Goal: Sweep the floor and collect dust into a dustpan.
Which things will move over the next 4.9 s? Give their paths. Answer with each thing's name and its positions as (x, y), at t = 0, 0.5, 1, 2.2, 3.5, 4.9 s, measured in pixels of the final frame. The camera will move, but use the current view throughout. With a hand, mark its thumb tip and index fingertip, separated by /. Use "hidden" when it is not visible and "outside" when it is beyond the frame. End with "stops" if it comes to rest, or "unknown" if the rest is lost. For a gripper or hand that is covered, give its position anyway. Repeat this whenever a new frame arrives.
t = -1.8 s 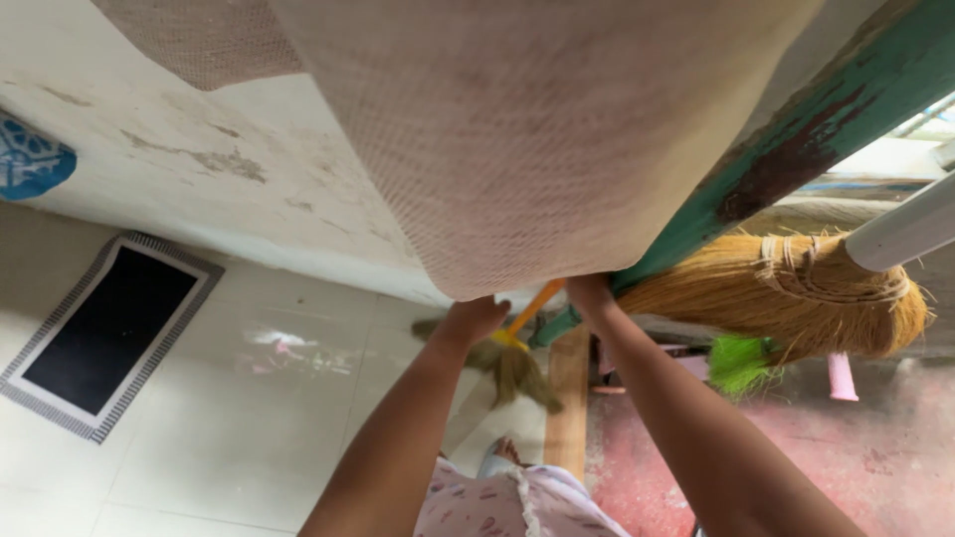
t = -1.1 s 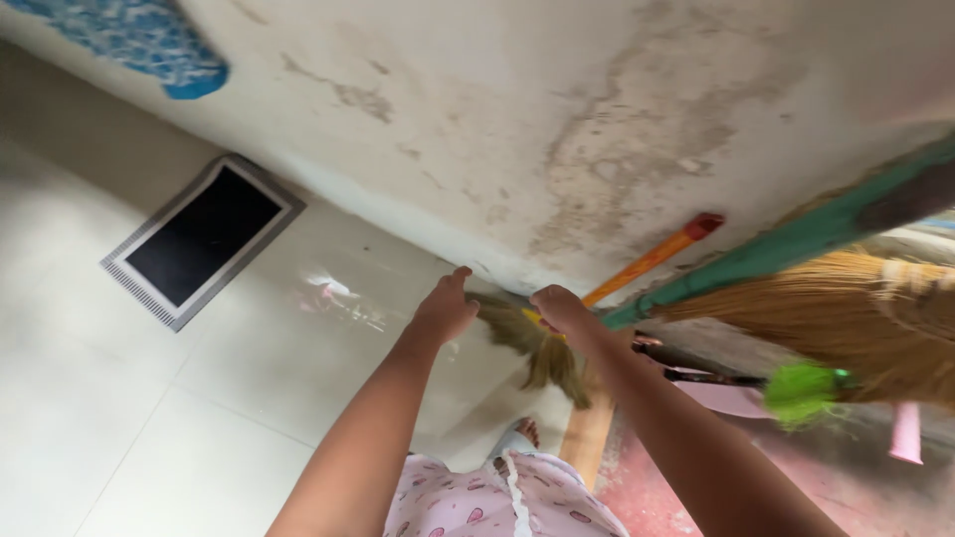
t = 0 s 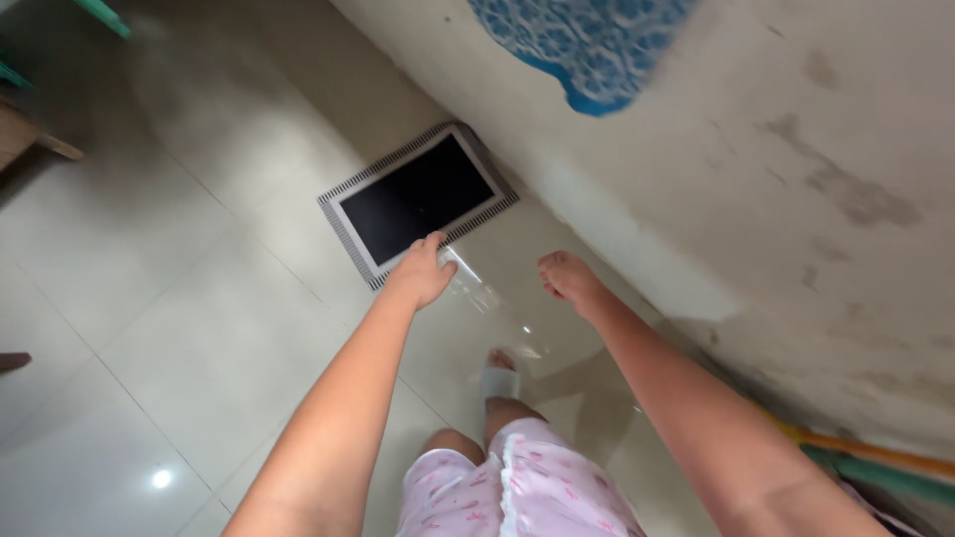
black doormat with striped border: (418, 201) (418, 201) (418, 201) (427, 218) outside outside
left hand: (454, 268)/(440, 236) (361, 197)/(355, 176) (382, 206)/(377, 193) (402, 252)/(403, 216) outside outside
right hand: (543, 266)/(538, 272) (487, 196)/(485, 200) (466, 222)/(465, 226) (448, 232)/(448, 234) outside outside

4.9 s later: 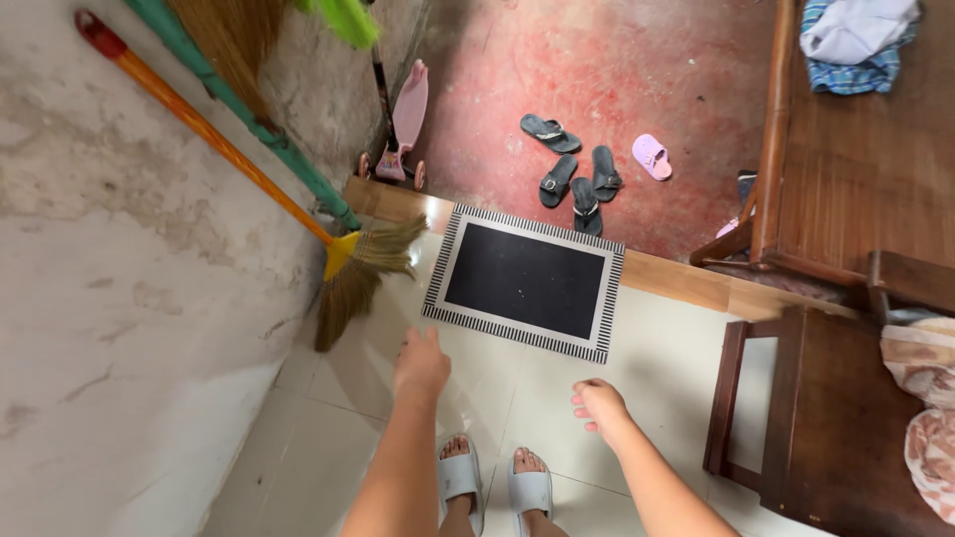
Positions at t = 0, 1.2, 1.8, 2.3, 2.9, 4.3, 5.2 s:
left hand: (439, 358)/(431, 336) (537, 491)/(550, 414) outside outside outside outside outside
right hand: (576, 386)/(574, 388) outside/(676, 512) outside outside outside outside outside

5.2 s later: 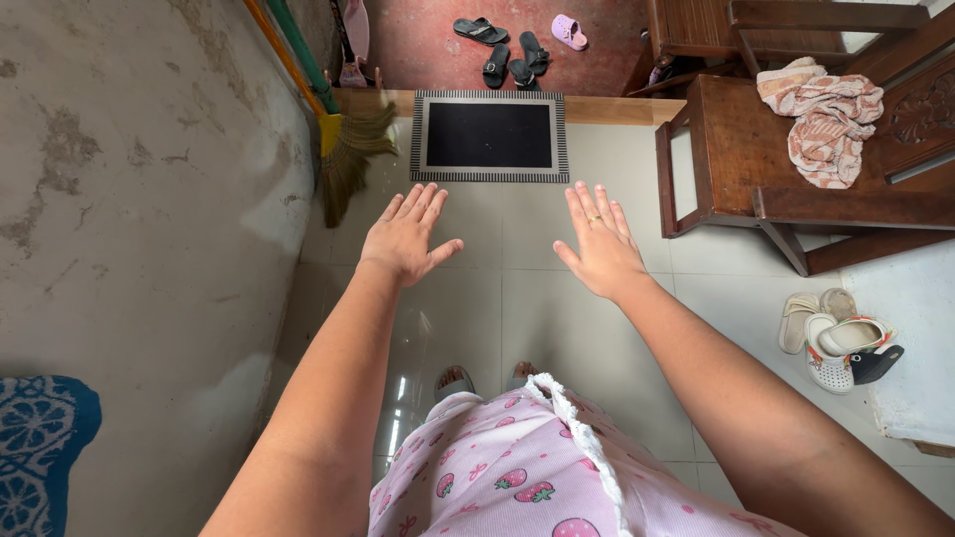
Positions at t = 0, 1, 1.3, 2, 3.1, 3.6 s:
left hand: (463, 244)/(442, 190) (466, 243)/(446, 187) (469, 240)/(449, 184) (467, 235)/(447, 179) (468, 235)/(448, 181) (451, 301)/(432, 252)
right hand: (559, 243)/(571, 188) (563, 244)/(574, 189) (565, 244)/(578, 189) (563, 239)/(574, 182) (564, 242)/(575, 186) (568, 309)/(578, 262)

